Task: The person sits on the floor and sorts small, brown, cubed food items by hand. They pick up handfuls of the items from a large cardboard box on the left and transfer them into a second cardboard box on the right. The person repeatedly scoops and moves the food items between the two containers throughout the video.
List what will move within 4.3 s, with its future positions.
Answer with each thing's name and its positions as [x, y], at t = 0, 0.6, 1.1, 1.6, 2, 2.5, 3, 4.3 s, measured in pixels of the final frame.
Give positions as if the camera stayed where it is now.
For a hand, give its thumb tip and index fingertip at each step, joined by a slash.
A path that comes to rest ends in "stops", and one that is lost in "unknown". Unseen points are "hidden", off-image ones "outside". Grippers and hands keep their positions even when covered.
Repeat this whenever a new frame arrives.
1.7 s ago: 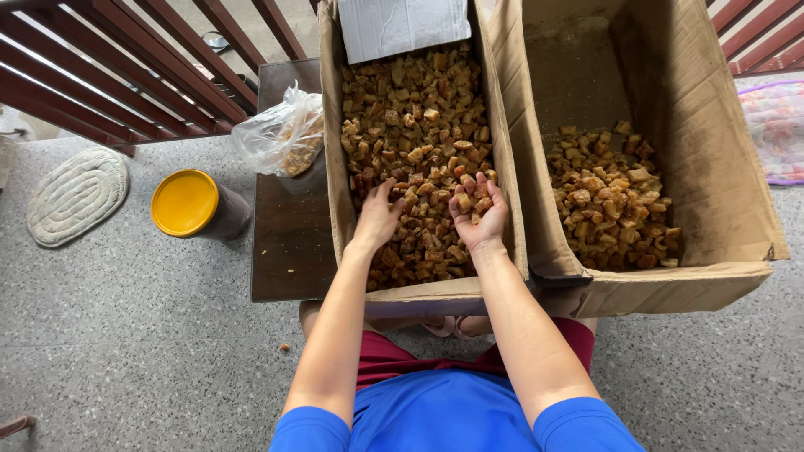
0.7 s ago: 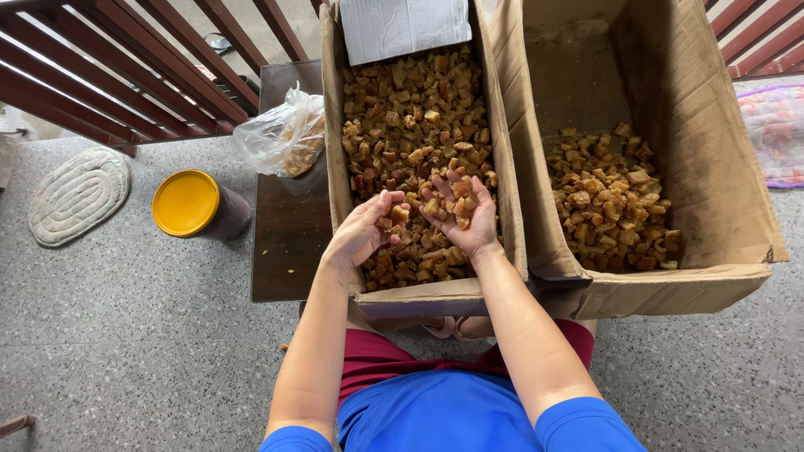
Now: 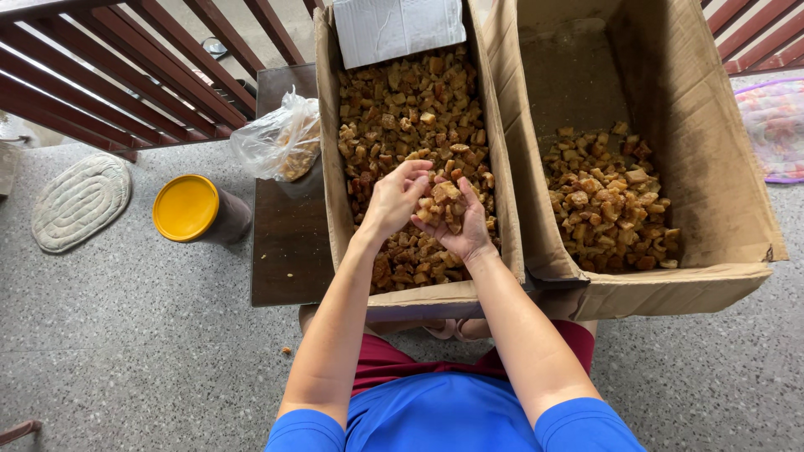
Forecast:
handful of brown food cubes: [442, 205] [457, 200] [457, 200] [444, 206] [427, 213] [426, 214] [436, 217] hidden
left hand: [425, 179]/[427, 165] [446, 280]/[413, 231] [389, 201]/[403, 202] [422, 226]/[424, 189] [408, 209]/[406, 184] [398, 202]/[401, 193] [370, 200]/[376, 194] [400, 205]/[403, 192]
right hand: [466, 177]/[434, 177] [480, 178]/[460, 173] [482, 179]/[459, 174] [471, 176]/[437, 178] [442, 184]/[417, 191] [426, 208]/[422, 199] [439, 205]/[428, 196] [427, 192]/[423, 187]

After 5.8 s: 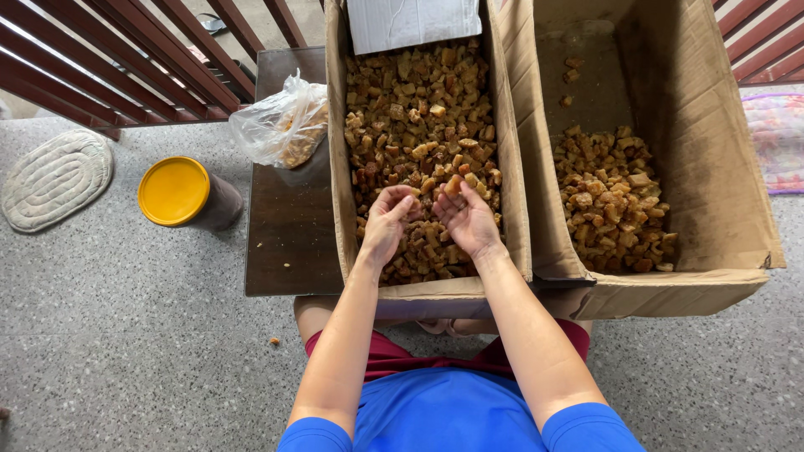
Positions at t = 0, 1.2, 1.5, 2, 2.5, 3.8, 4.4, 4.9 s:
handful of brown food cubes: [454, 187] [472, 206] [456, 207] [454, 203] [466, 199] stops
left hand: [411, 196]/[413, 190] [398, 202]/[395, 208] [444, 164]/[452, 177] [460, 160]/[474, 156] [445, 254]/[412, 209] [445, 206]/[473, 156] [397, 228]/[382, 200] [413, 266]/[392, 236]
right hand: [465, 182]/[454, 179] [493, 173]/[475, 168] [482, 174]/[447, 169] [474, 176]/[448, 170] [478, 180]/[470, 169] [487, 172]/[455, 170] [477, 179]/[473, 164] [491, 174]/[467, 166]

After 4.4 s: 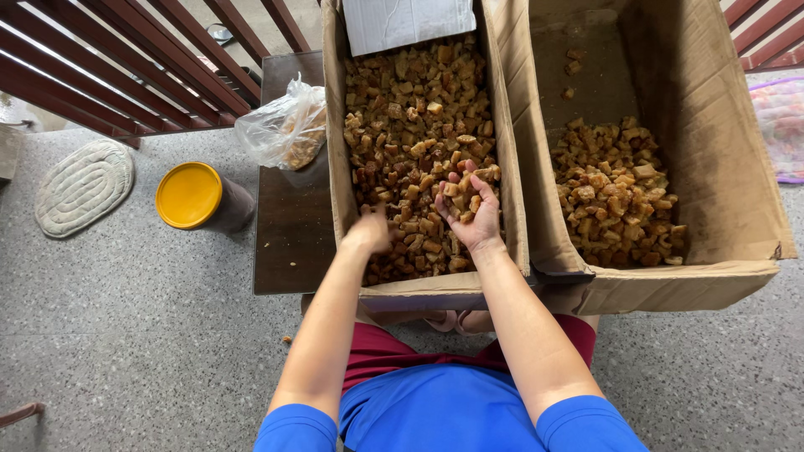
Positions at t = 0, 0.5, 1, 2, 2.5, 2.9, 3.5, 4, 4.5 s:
handful of brown food cubes: [462, 197] [459, 199] [452, 201] [446, 205] [460, 197] [565, 168] hidden hidden hidden
left hand: [396, 228]/[381, 201] [414, 265]/[393, 236] [423, 183]/[428, 197] [430, 161]/[437, 138] [439, 214]/[438, 204] [431, 251]/[443, 233] [432, 238]/[433, 228] [400, 207]/[401, 194] [398, 209]/[404, 197]
right hand: [472, 178]/[468, 163] [485, 172]/[461, 165] [480, 177]/[451, 172] [471, 172]/[433, 171] [484, 173]/[461, 168] [616, 140]/[581, 134] [571, 144]/[571, 134] [426, 206]/[421, 198] [434, 205]/[422, 204]

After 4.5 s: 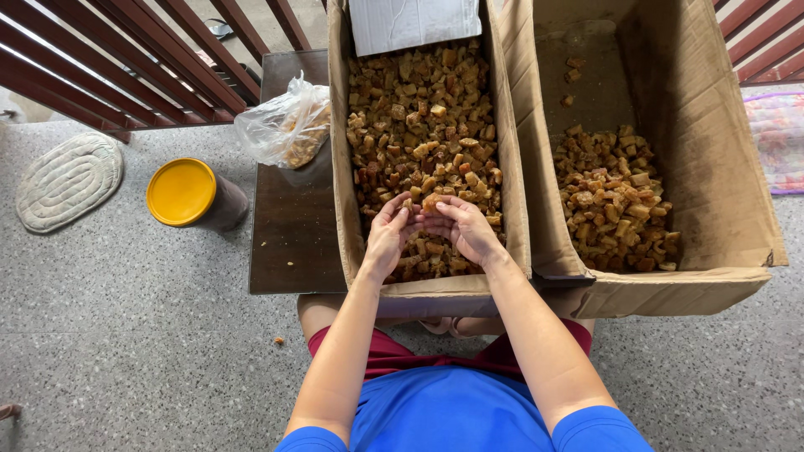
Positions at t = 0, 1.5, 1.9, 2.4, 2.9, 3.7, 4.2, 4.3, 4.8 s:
handful of brown food cubes: [430, 205] [488, 201] [481, 193] [448, 205] [452, 199] [467, 200] [460, 197] [459, 198] [449, 201]
left hand: [405, 206]/[410, 194] [461, 259]/[482, 247] [399, 264]/[397, 231] [436, 180]/[448, 177] [422, 166]/[427, 157] [413, 242]/[409, 227] [414, 211]/[418, 187] [434, 205]/[440, 174] [390, 174]/[413, 170]
right hand: [441, 203]/[429, 201] [492, 169]/[483, 173] [493, 163]/[485, 165] [485, 173]/[450, 172] [466, 183]/[452, 171] [488, 179]/[477, 166] [490, 176]/[464, 165] [488, 176]/[456, 167] [475, 174]/[446, 173]

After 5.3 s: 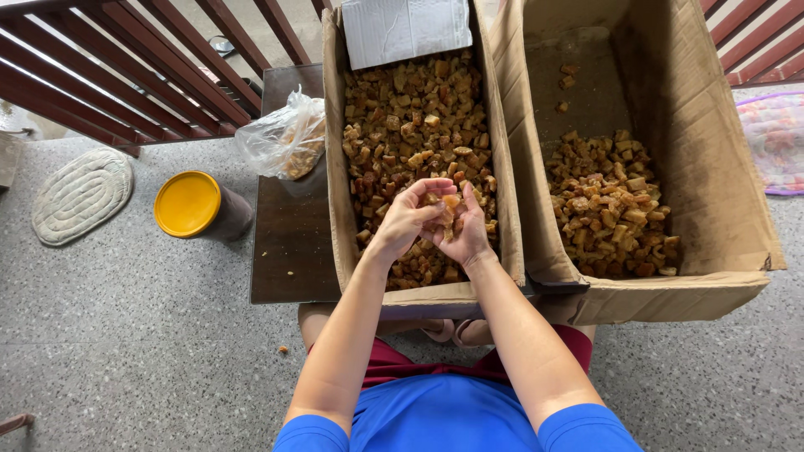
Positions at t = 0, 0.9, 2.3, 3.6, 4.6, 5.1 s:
small bunch of brown food cubes: hidden hidden [392, 181] [388, 226] [396, 227] [399, 218]
left hand: [444, 202]/[450, 182] [372, 182]/[401, 184] [397, 193]/[385, 186] [364, 202]/[392, 193] [389, 200]/[407, 198] [387, 185]/[403, 180]
right hand: [471, 183]/[432, 186] [472, 187]/[446, 174] [478, 187]/[457, 185] [475, 186]/[450, 180] [473, 186]/[440, 184] [465, 188]/[437, 187]

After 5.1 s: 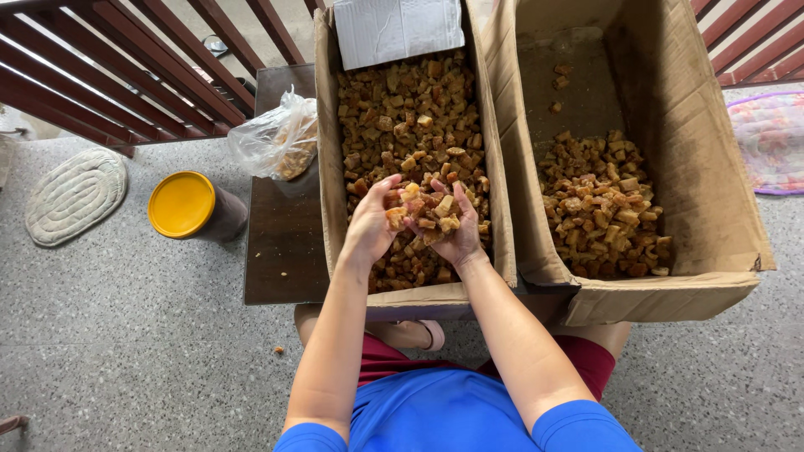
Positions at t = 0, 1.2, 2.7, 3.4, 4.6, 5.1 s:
handful of brown food cubes: [432, 211] [593, 142] hidden hidden hidden hidden
handful of brown food cubes: hidden [372, 229] [467, 204] [439, 209] [431, 221] [423, 223]
left hand: [384, 180]/[400, 175] [367, 216]/[367, 211] [438, 225]/[416, 184] [393, 210]/[405, 200] [413, 197]/[408, 178] [416, 201]/[411, 191]
right hand: [461, 184]/[434, 183] [653, 122]/[643, 129] [481, 189]/[480, 180] [468, 182]/[440, 182] [438, 191]/[421, 198] [419, 207]/[414, 207]

